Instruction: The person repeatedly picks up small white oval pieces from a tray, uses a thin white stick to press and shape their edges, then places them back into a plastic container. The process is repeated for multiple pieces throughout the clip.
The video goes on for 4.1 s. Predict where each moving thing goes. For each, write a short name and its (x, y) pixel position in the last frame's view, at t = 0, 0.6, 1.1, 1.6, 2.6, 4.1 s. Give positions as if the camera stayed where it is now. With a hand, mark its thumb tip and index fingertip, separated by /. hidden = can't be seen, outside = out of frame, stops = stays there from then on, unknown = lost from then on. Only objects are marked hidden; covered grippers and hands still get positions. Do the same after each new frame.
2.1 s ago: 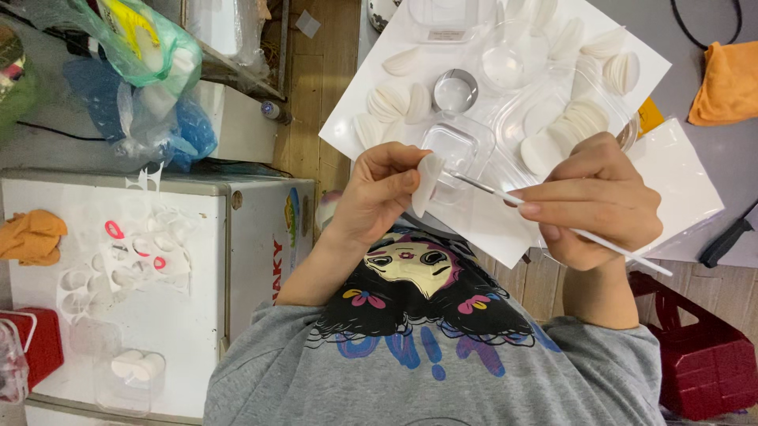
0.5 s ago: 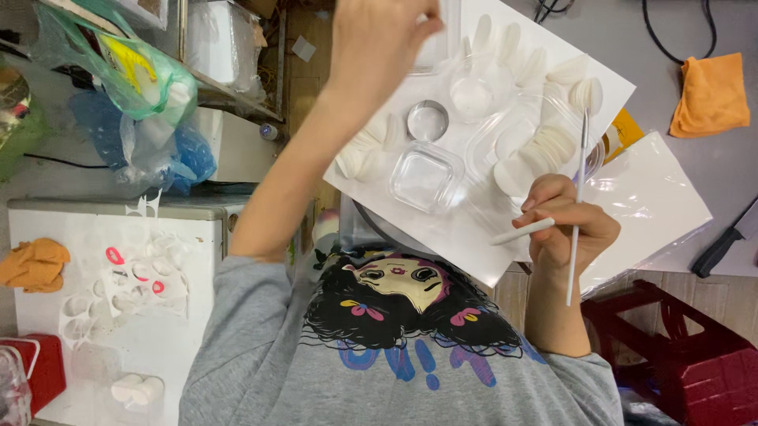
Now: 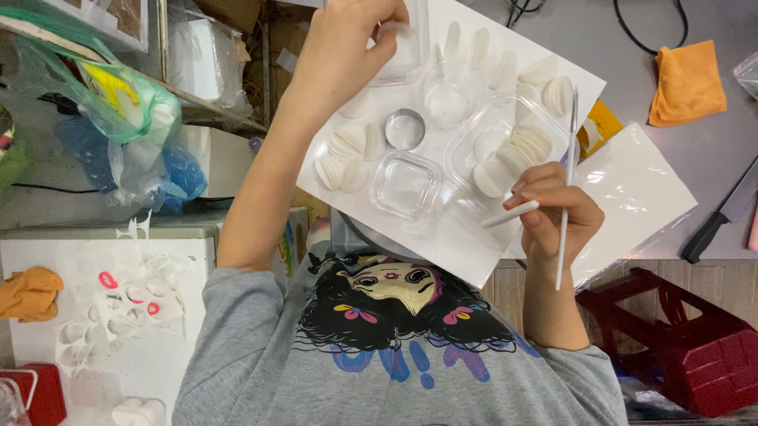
thin white brush: (567, 189) (518, 173) (522, 173) (524, 172) (537, 185) (498, 192)
stack of folded white paper petals: (510, 214) (453, 182) (456, 173) (450, 170) (450, 208) (452, 206)
thin white paper disc: hidden (442, 157) (452, 168) (448, 168) hidden hidden
left hand: (385, 39)/(392, 27) (431, 161)/(419, 141) (441, 182)/(428, 184) (451, 192)/(435, 188) (445, 220)/(445, 193) (443, 237)/(439, 194)
right hand: (522, 211)/(525, 199) (465, 180)/(475, 166) (462, 176)/(478, 169) (456, 178)/(472, 176) (447, 233)/(468, 211) (461, 206)/(460, 196)

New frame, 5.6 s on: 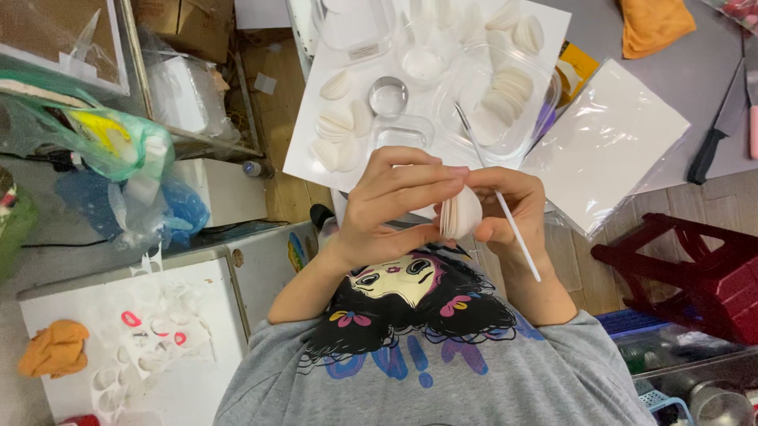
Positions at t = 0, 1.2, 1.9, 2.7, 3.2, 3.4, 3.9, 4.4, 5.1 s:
thin white brush: (497, 192) (478, 191) (424, 216) (410, 231) (407, 221) (403, 224) (429, 240) (482, 249) (415, 202)
stack of folded white paper petals: (459, 213) (428, 204) (365, 212) (356, 227) (357, 225) (355, 227) (263, 115) (273, 112) (267, 114)
left hand: (451, 238)/(456, 183) (432, 245)/(420, 186) (363, 242)/(359, 202) (336, 225)/(344, 213) (348, 263)/(343, 197) (341, 267)/(340, 193) (290, 143)/(257, 85) (285, 116)/(278, 62) (263, 128)/(260, 81)
right hand: (485, 234)/(457, 181) (451, 218)/(441, 175) (382, 227)/(398, 186) (367, 245)/(387, 201) (383, 249)/(388, 192) (384, 252)/(382, 194) (407, 253)/(411, 193) (469, 271)/(468, 220) (420, 211)/(410, 195)

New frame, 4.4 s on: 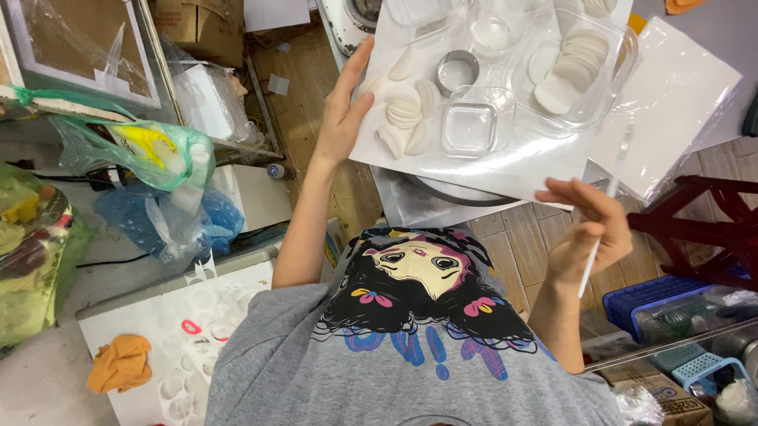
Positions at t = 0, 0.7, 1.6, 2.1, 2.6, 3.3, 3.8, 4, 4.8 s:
thin white brush: (605, 207) (512, 171) (504, 137) (504, 137) (504, 137) (504, 137) hidden hidden hidden
clear rectangular plastic container: (422, 12) (422, 12) outside outside outside (286, 179) (244, 247) (252, 250) (286, 236)
left hand: (375, 95)/(371, 40) (367, 102)/(363, 57) (354, 99)/(349, 62) (342, 119)/(337, 98) (338, 101)/(339, 53) (275, 198)/(312, 171) (267, 270)/(248, 260) (219, 304)/(202, 300) (250, 274)/(200, 265)
right hand: (596, 230)/(579, 182) (515, 180)/(507, 163) outside outside outside (370, 190)/(347, 155) (307, 205)/(279, 225) (307, 210)/(285, 233) (344, 210)/(327, 227)

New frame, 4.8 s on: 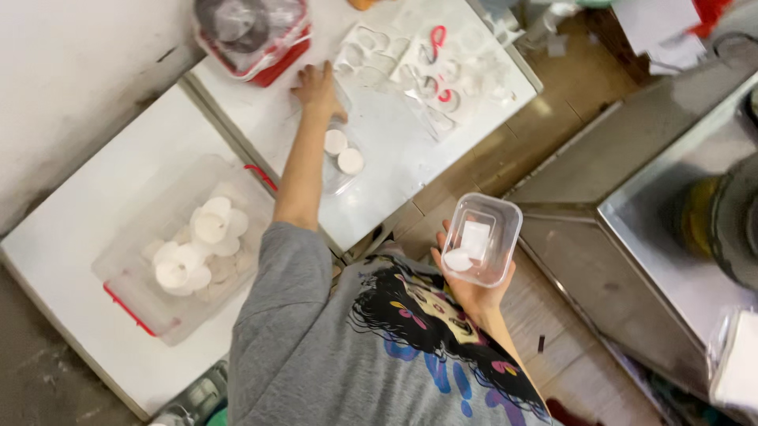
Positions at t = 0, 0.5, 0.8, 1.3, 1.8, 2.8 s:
clear rectangular plastic container: (481, 239) (486, 230) (483, 218) (472, 222) (474, 268) (488, 177)
clear plastic lid: (324, 101) (436, 156) (495, 221) (493, 229) (474, 262) (494, 164)
left hand: (348, 123)/(326, 58) (441, 188)/(461, 102) (476, 269)/(543, 210) (472, 283)/(536, 237) (457, 321)/(527, 295) (480, 139)/(476, 137)
right hand: (510, 249)/(468, 219) (517, 242)/(476, 207) (514, 239)/(486, 204) (511, 249)/(473, 210) (500, 296)/(463, 237) (545, 164)/(513, 154)

